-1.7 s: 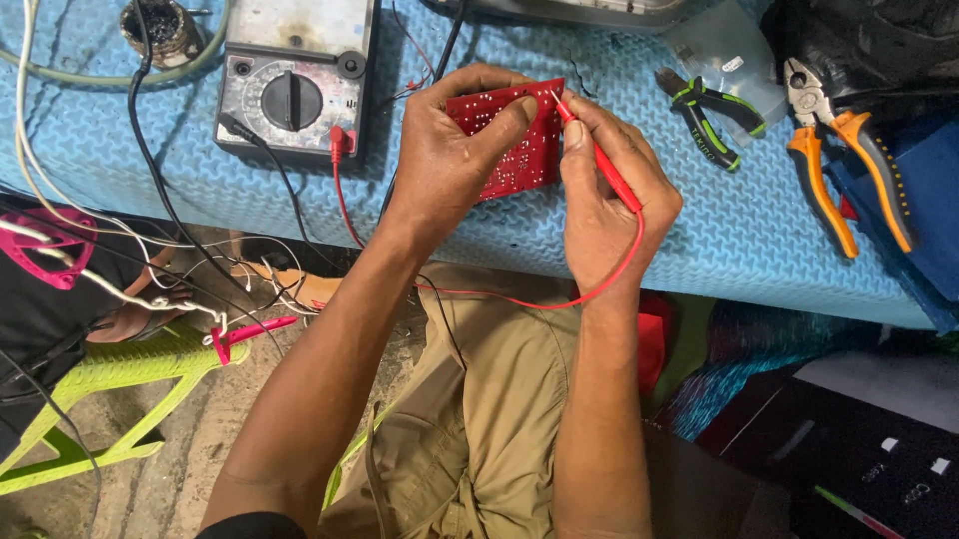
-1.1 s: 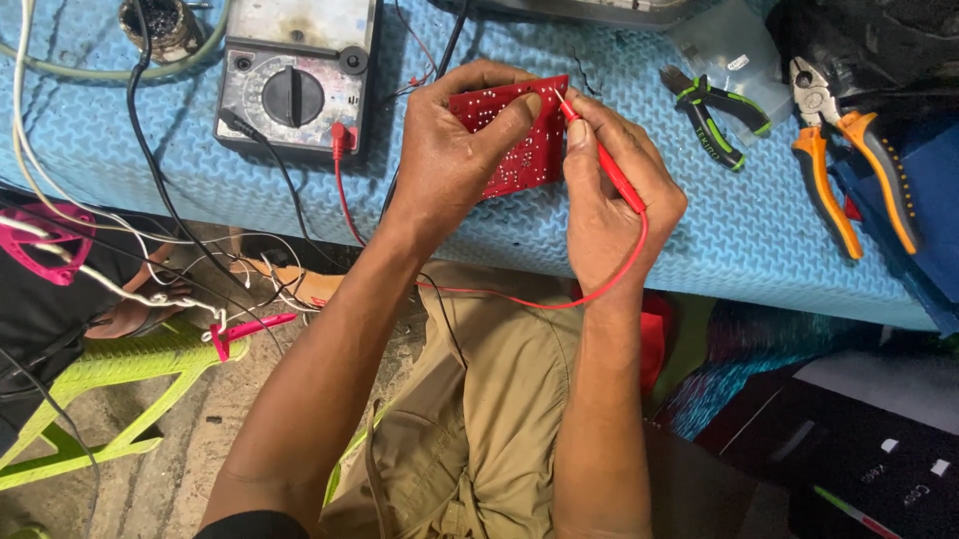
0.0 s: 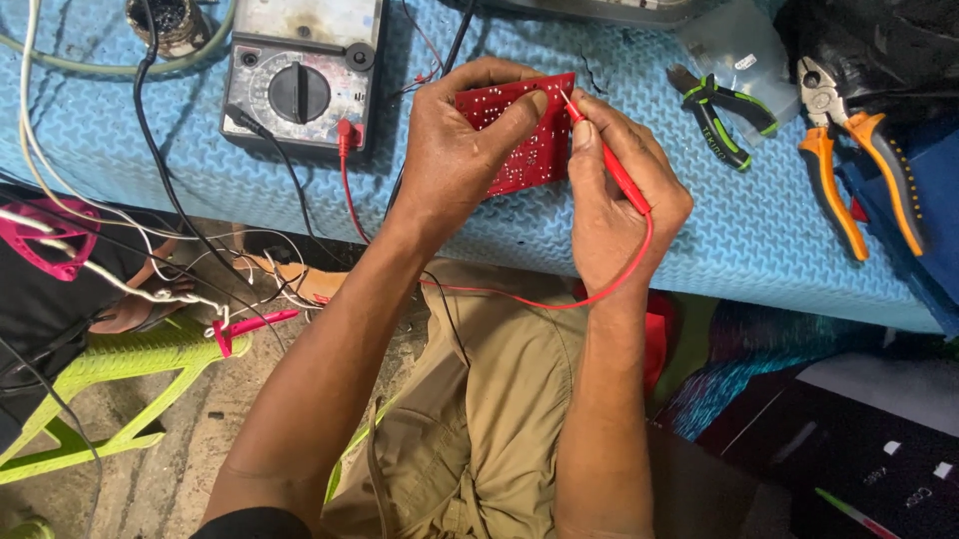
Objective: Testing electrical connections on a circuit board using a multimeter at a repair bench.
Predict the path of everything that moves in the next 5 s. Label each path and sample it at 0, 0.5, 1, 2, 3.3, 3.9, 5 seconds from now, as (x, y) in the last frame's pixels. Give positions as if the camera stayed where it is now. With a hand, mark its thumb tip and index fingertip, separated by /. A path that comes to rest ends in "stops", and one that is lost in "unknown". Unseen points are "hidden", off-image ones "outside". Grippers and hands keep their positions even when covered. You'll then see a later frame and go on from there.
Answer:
red multimeter test probe: (610, 159) (610, 160) (609, 161) (606, 165) (605, 176) (604, 179) (604, 184)
right hand: (584, 128)/(579, 104) (585, 129)/(580, 106) (584, 131)/(579, 107) (582, 136)/(578, 112) (583, 146)/(573, 120) (583, 152)/(574, 128) (584, 156)/(572, 134)

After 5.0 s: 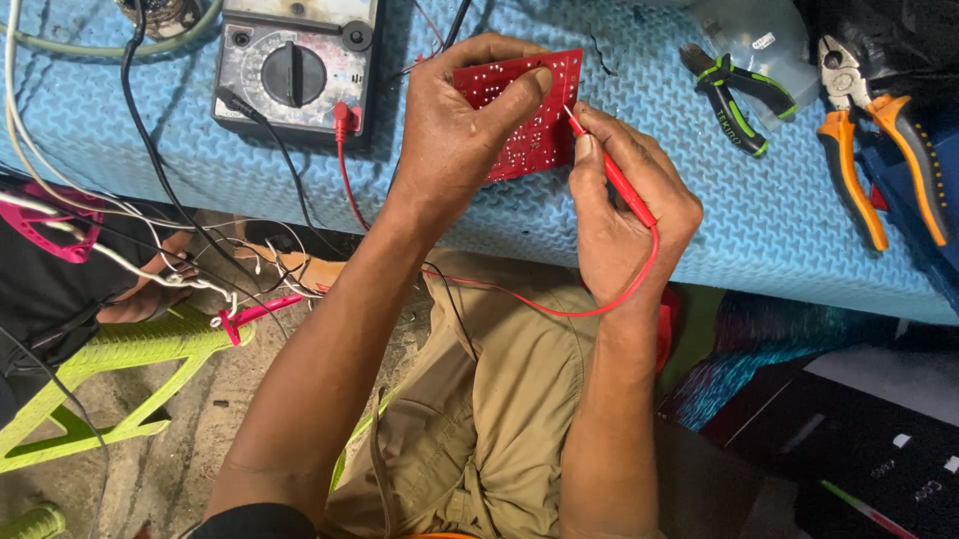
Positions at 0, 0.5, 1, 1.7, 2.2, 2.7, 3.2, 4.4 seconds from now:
red multimeter test probe: (614, 171) (613, 172) (613, 176) (611, 179) (611, 181) (609, 182) (609, 185) (608, 191)
right hand: (593, 141)/(581, 118) (592, 144)/(581, 120) (590, 147)/(579, 123) (591, 150)/(577, 127) (588, 149)/(577, 130) (587, 150)/(574, 130) (585, 152)/(575, 131) (585, 159)/(570, 139)

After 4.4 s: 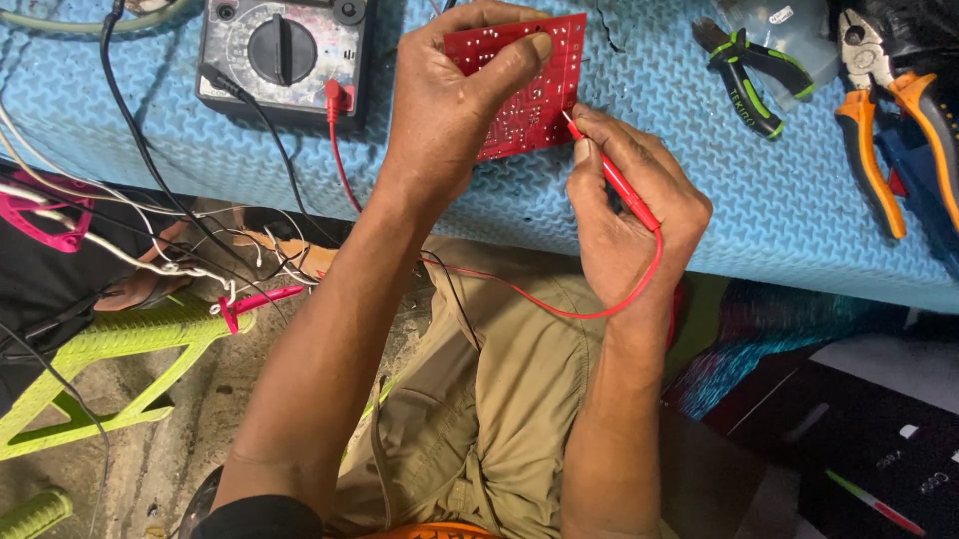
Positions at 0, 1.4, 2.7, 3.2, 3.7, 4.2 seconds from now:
left hand: (543, 43)/(547, 33) (537, 38)/(534, 19) (535, 29)/(517, 49) (533, 30)/(512, 52) (534, 28)/(507, 50) (529, 24)/(501, 47)
right hand: (592, 141)/(577, 119) (590, 147)/(576, 125) (590, 155)/(571, 134) stops

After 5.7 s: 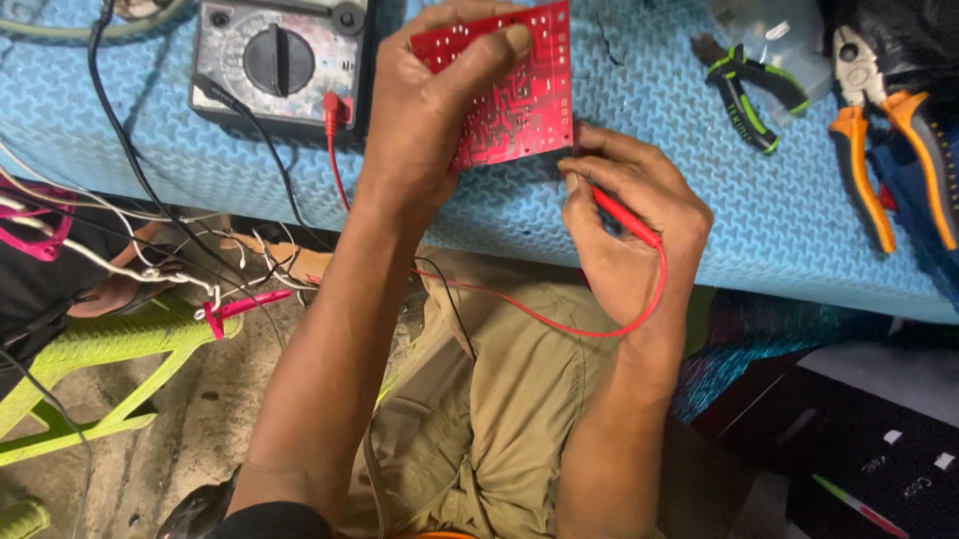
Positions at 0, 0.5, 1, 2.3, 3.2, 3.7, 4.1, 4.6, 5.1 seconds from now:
red multimeter test probe: (617, 210) (635, 174) (630, 164) (619, 188) (618, 193) stops
left hand: (522, 39)/(514, 19) (513, 31)/(507, 18) (511, 31)/(506, 13) (523, 39)/(529, 21) stops
right hand: (582, 180)/(560, 165) (678, 126)/(607, 118) (693, 127)/(604, 109) (580, 142)/(567, 164) (578, 150)/(566, 166) stops

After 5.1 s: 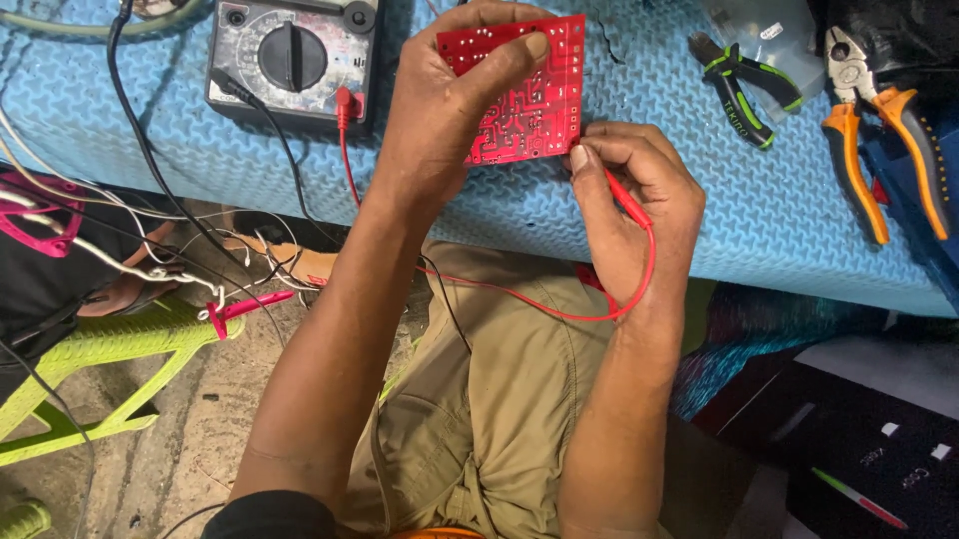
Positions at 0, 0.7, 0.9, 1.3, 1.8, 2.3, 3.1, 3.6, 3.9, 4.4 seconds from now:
red circuit board: (515, 91) (514, 90) (514, 90) (515, 90) (515, 90) (521, 94) (552, 62) (564, 64) (548, 79) (546, 80)
red multimeter test probe: (617, 190) (615, 188) (614, 188) (614, 187) (616, 188) (619, 186) (641, 184) (659, 181) (654, 184) (649, 184)
left hand: (540, 45)/(542, 27) (539, 43)/(540, 22) (539, 43)/(540, 22) (539, 44)/(541, 20) (540, 46)/(543, 31) (538, 69)/(539, 39) (587, 27)/outside (598, 28)/outside (577, 44)/(554, 8) (583, 43)/(559, 7)
right hand: (583, 153)/(572, 160) (582, 151)/(573, 157) (582, 151)/(573, 157) (581, 149)/(572, 155) (583, 148)/(574, 154) (588, 147)/(578, 150) (613, 138)/(605, 131) (624, 133)/(617, 124) (611, 139)/(605, 130) (605, 136)/(598, 131)

